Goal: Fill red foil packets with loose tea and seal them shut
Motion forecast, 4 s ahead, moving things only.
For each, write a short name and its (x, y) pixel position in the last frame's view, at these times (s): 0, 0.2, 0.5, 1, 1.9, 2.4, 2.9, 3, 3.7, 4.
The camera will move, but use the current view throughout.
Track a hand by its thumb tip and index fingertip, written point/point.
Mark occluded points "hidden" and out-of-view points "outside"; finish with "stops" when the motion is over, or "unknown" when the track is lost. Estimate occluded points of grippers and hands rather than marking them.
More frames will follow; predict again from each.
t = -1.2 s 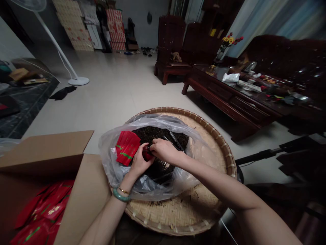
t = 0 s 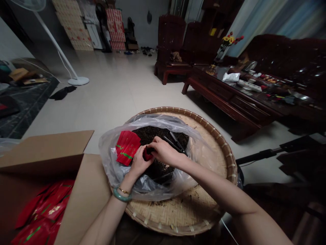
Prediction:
red foil packet: (148, 154) (147, 155) (147, 156) (147, 154) (148, 154) (147, 154) (148, 153) (147, 152) (161, 153) (159, 155)
left hand: (153, 157)/(150, 147) (153, 156)/(151, 149) (152, 156)/(151, 147) (152, 155)/(149, 144) (153, 156)/(148, 144) (151, 156)/(148, 144) (151, 156)/(147, 142) (152, 157)/(147, 142) (158, 161)/(157, 152) (158, 162)/(158, 155)
right hand: (155, 151)/(149, 151) (154, 151)/(150, 153) (152, 153)/(150, 155) (158, 147)/(153, 149) (149, 147)/(148, 146) (152, 155)/(149, 153) (148, 159)/(148, 156) (149, 158)/(150, 157) (167, 156)/(165, 155) (163, 155)/(163, 157)

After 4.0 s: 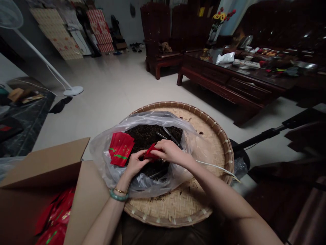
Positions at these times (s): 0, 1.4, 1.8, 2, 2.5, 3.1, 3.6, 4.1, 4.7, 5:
red foil packet: (150, 152) (143, 154) (144, 155) (142, 155) (142, 156) (142, 156) (146, 156) (149, 155) (146, 152) (143, 151)
left hand: (151, 160)/(152, 153) (149, 156)/(146, 150) (149, 156)/(147, 150) (149, 156)/(147, 150) (150, 157)/(148, 150) (149, 157)/(148, 151) (152, 161)/(149, 157) (152, 164)/(152, 159) (148, 155)/(149, 150) (147, 154)/(145, 148)
right hand: (152, 153)/(153, 155) (159, 156)/(156, 155) (152, 149)/(148, 147) (146, 152)/(142, 149) (147, 153)/(143, 152) (145, 154)/(143, 151) (148, 152)/(147, 152) (146, 150)/(149, 149) (148, 147)/(151, 140) (146, 150)/(149, 149)

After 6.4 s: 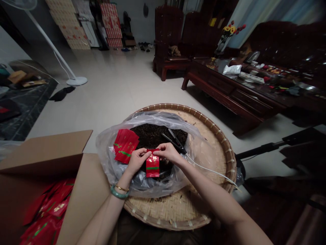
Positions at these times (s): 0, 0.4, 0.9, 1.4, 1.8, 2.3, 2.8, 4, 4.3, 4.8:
red foil packet: (152, 163) (152, 157) (150, 154) (151, 156) (150, 154) (150, 155) (154, 162) (149, 156) (151, 160) (152, 157)
black handheld heat sealer: (175, 141) (175, 141) (175, 141) (175, 141) (175, 141) (175, 141) (175, 141) (170, 138) (159, 150) (162, 146)
left hand: (152, 153)/(150, 155) (156, 161)/(155, 155) (154, 158)/(154, 149) (150, 158)/(154, 148) (154, 158)/(155, 149) (154, 157)/(155, 151) (152, 153)/(152, 160) (155, 159)/(154, 154) (157, 163)/(157, 157) (157, 164)/(156, 158)
right hand: (152, 153)/(155, 153) (154, 150)/(155, 148) (156, 158)/(154, 157) (153, 159)/(152, 158) (156, 153)/(155, 154) (163, 161)/(160, 150) (155, 153)/(158, 155) (170, 146)/(168, 136) (162, 156)/(157, 148) (162, 151)/(159, 144)

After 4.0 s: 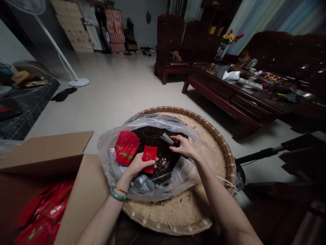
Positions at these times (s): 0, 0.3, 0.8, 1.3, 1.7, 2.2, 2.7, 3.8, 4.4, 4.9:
red foil packet: (150, 158) (151, 163) (152, 160) (151, 161) (151, 162) (153, 158) (151, 158) (153, 157) (155, 157) (110, 147)
black handheld heat sealer: (171, 141) (160, 153) (163, 148) (159, 151) (160, 150) (164, 143) (162, 147) (170, 142) (178, 146) (178, 146)
right hand: (170, 149)/(168, 138) (163, 158)/(158, 150) (163, 154)/(160, 146) (161, 155)/(158, 150) (162, 155)/(159, 150) (164, 149)/(163, 144) (161, 153)/(160, 146) (169, 143)/(171, 137) (159, 150)/(160, 153) (128, 141)/(123, 136)

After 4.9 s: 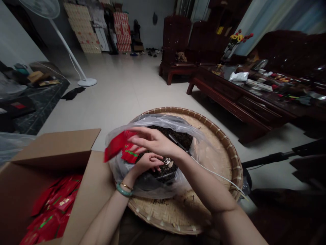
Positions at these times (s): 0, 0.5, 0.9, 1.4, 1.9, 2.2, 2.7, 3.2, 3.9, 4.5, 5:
red foil packet: (117, 144) (52, 192) stops
red foil packet: (132, 150) (132, 150) (133, 145) (150, 136) (165, 148) (162, 147) (160, 144) (163, 147) (164, 148) (160, 149) (151, 145)
left hand: (163, 164)/(163, 161) (163, 163)/(162, 154) (160, 161)/(159, 151) (157, 153)/(153, 143) (158, 151)/(159, 149) (156, 149)/(156, 146) (154, 149)/(153, 144) (154, 149)/(155, 145) (151, 146)/(152, 143) (156, 154)/(155, 146) (150, 148)/(143, 142)
right hand: (136, 138)/(131, 134) (138, 149)/(140, 140) (140, 146)/(141, 142) (158, 138)/(159, 138) (165, 146)/(162, 139) (163, 147)/(160, 140) (164, 146)/(161, 146) (161, 150)/(158, 148) (165, 144)/(157, 150) (170, 139)/(159, 147) (156, 170)/(152, 152)

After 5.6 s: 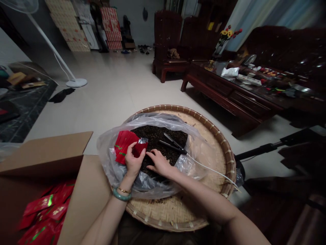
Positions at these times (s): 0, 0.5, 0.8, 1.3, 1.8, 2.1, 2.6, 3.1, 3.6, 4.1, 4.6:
red foil packet: (140, 147) (140, 147) (140, 147) (139, 147) (141, 147) (144, 148) (150, 151) (150, 153) (149, 153) stops
handful of loose tea leaves: hidden hidden (159, 155) (158, 150) (161, 148) (161, 148) (163, 143) (160, 144) (155, 146) hidden hidden
left hand: (144, 149)/(137, 142) (144, 149)/(137, 142) (144, 149)/(137, 143) (144, 148)/(136, 142) (144, 149)/(137, 142) (147, 151)/(141, 143) (151, 155)/(150, 146) (152, 156)/(151, 148) (152, 155)/(149, 146) (151, 156)/(147, 145) (154, 157)/(147, 144)
right hand: (148, 167)/(145, 154) (150, 159)/(147, 153) (154, 148)/(153, 147) (164, 139)/(156, 141) (163, 142)/(158, 141) (164, 141)/(160, 140) (169, 134)/(163, 135) (166, 138)/(159, 137) (163, 140)/(153, 139) (164, 138)/(159, 136) (155, 149)/(152, 148)

